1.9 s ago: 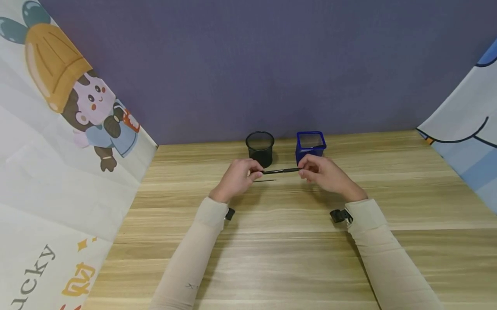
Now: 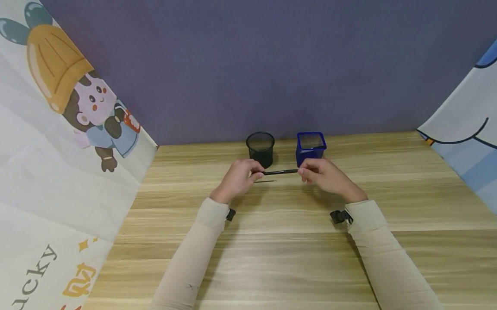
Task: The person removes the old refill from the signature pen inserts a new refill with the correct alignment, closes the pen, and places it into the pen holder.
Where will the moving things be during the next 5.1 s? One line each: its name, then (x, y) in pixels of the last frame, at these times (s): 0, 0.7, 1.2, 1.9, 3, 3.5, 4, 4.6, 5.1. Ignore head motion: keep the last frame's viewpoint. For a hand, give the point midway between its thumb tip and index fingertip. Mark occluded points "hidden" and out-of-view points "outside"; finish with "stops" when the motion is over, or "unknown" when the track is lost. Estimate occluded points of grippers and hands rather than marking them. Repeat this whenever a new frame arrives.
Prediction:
left hand: (267, 175) (268, 175) (268, 174) (268, 173) (267, 174) (268, 174) (268, 174) (264, 166) (258, 158)

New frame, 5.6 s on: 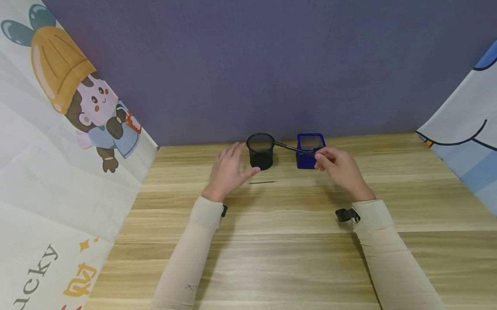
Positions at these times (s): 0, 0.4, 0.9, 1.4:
black signature pen: (296, 149) (307, 140) (319, 143) (323, 148)
right hand: (318, 157) (330, 149) (340, 147) (343, 145)

